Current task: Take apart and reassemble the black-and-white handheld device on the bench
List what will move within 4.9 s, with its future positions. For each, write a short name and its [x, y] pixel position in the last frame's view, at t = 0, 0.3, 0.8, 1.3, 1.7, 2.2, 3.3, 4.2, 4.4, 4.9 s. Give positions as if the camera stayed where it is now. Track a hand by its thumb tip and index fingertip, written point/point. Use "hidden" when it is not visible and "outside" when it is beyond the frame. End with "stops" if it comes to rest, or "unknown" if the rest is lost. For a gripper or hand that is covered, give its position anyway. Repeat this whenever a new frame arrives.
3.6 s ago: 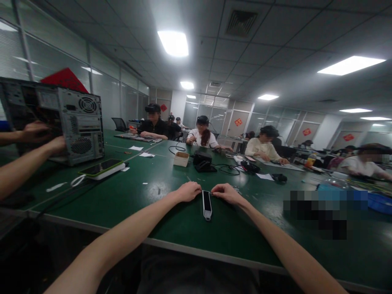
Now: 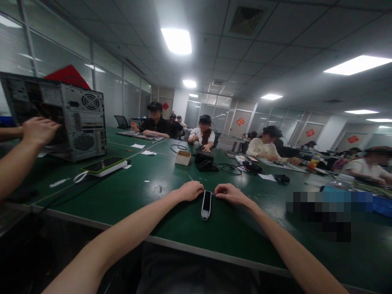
right hand: [216, 196]/[215, 195] [216, 197]/[215, 196] [217, 191]/[217, 189] [217, 186]/[218, 185] [213, 185]/[211, 185] [212, 193]/[211, 192] [249, 196]/[251, 195] [240, 185]/[240, 187] [224, 186]/[223, 186] [217, 194]/[215, 193]

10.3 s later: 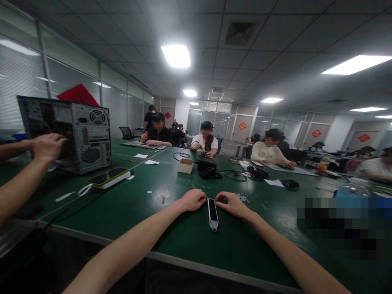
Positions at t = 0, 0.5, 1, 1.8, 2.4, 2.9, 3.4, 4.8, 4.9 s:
right hand: [216, 203]/[215, 202] [217, 204]/[216, 202] [237, 195]/[235, 192] [234, 196]/[233, 193] [237, 195]/[234, 196] [257, 191]/[252, 191] [255, 195]/[253, 193] [249, 199]/[253, 202] [245, 195]/[248, 199]

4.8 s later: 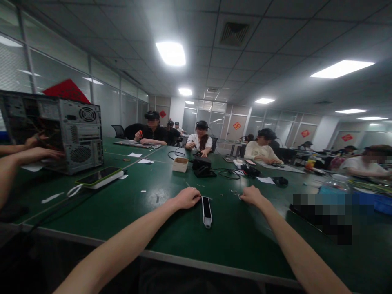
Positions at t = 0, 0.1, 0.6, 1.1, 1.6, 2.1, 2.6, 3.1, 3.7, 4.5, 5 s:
right hand: [241, 196]/[245, 198] [238, 192]/[240, 196] [216, 199]/[212, 199] [213, 200]/[210, 200] [212, 201]/[209, 195] [211, 200]/[210, 199] [211, 200]/[210, 200] [210, 201]/[209, 199] [223, 192]/[223, 190] [243, 196]/[238, 196] [241, 196]/[237, 194]

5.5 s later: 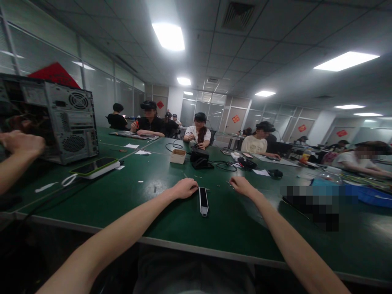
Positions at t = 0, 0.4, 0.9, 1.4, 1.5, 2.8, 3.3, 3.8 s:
right hand: [231, 183]/[230, 184] [212, 189]/[208, 190] [210, 191]/[207, 190] [208, 191]/[205, 188] [207, 192]/[205, 187] [222, 183]/[219, 181] [204, 184]/[205, 182] [207, 184]/[207, 183]

